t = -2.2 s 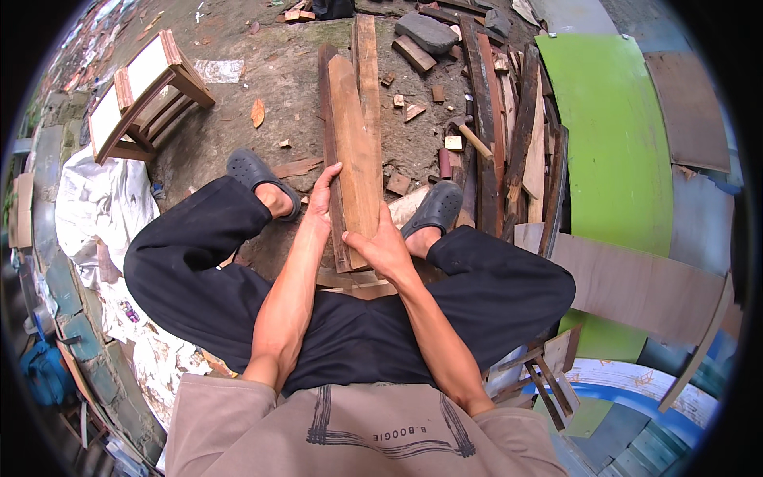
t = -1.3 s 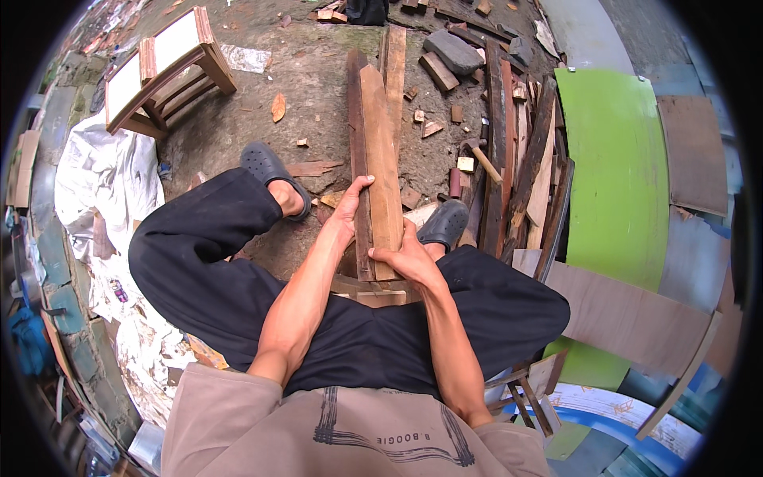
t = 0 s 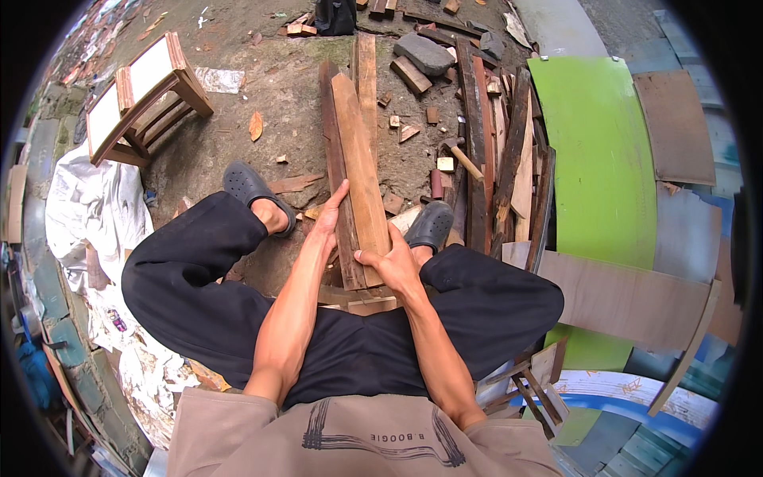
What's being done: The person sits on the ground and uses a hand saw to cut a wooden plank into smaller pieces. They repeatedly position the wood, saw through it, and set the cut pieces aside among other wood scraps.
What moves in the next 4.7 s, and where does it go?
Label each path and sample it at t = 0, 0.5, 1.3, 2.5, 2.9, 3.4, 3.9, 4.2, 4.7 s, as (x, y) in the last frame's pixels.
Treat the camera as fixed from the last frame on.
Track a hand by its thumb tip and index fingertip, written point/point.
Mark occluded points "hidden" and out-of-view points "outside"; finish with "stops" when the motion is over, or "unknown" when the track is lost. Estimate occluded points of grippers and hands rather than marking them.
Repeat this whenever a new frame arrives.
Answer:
dark brown wooden beam: (334, 167) (294, 163) (296, 152) (300, 189) (293, 194) (292, 192) (299, 172) (301, 173) (309, 174)
short light wooden plank: (360, 174) (423, 121) (401, 104) stops
claw hammer with wooden handle: (463, 159) (463, 159) (461, 150) (535, 162) (479, 222) (484, 226) (463, 230) (454, 228) (459, 222)
left hand: (345, 178)/(367, 189) (314, 169)/(319, 180) (308, 145)/(314, 162) (326, 175)/(324, 196) (328, 176)/(301, 208) (333, 178)/(303, 206) (343, 172)/(303, 165) (345, 181)/(311, 165) (338, 198)/(315, 168)
right hand: (358, 255)/(380, 223) (413, 196)/(441, 172) (451, 162)/(465, 156) (537, 165)/(521, 169) (468, 237)/(464, 241) (464, 243)/(460, 246) (434, 244)/(431, 237) (429, 230)/(428, 236) (433, 222)/(434, 221)

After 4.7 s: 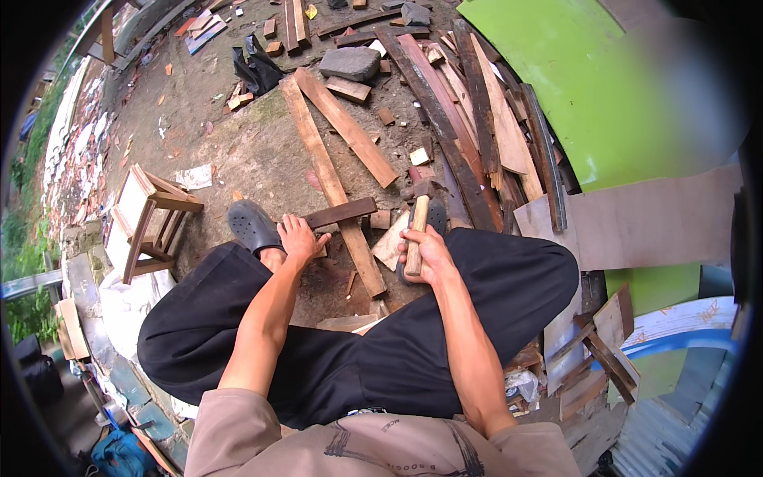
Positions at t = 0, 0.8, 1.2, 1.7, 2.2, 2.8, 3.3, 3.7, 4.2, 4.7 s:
dark brown wooden beam: (296, 225) (293, 227) (292, 228) (289, 231) (290, 229) (290, 229) (290, 228) (283, 234) (285, 251) (288, 249)
claw hammer with wooden handle: (418, 224) (389, 238) (418, 219) (427, 219) (422, 226) (393, 227) (395, 229) (417, 198) (413, 217) (406, 217)
left hand: (330, 236)/(299, 218) (328, 243)/(296, 222) (329, 245)/(297, 222) (325, 247)/(295, 223) (316, 236)/(297, 223) (314, 235)/(295, 222) (314, 235)/(294, 224) (320, 249)/(309, 237) (315, 258)/(303, 247) (279, 255)/(270, 254)
right hand: (407, 229)/(411, 227) (378, 249)/(378, 257) (398, 224)/(399, 231) (403, 220)/(403, 228) (398, 229)/(398, 235) (382, 236)/(384, 243) (380, 236)/(382, 242) (399, 202)/(401, 210) (403, 235)/(410, 246) (396, 232)/(403, 245)

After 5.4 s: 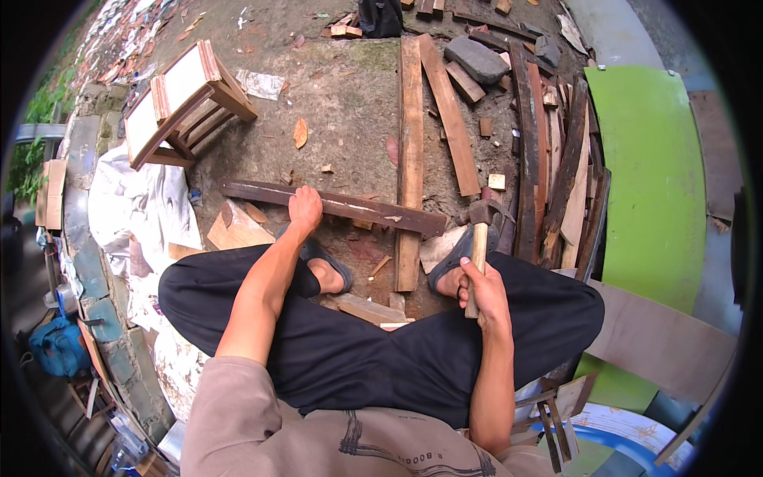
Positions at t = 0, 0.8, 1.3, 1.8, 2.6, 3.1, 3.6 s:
claw hammer with wooden handle: (478, 248) (464, 259) (469, 253) (468, 251) (468, 250) (465, 248) (467, 242)
left hand: (314, 203)/(311, 196) (343, 194)/(336, 193) (389, 222)/(390, 216) (396, 213)/(389, 209) (399, 220)/(394, 211) (374, 217)/(380, 191) (365, 224)/(368, 198)
right hand: (463, 258)/(467, 273) (459, 278)/(457, 273) (461, 271)/(461, 263) (460, 268)/(460, 259) (459, 267)/(461, 259) (456, 267)/(459, 257) (458, 261)/(469, 246)

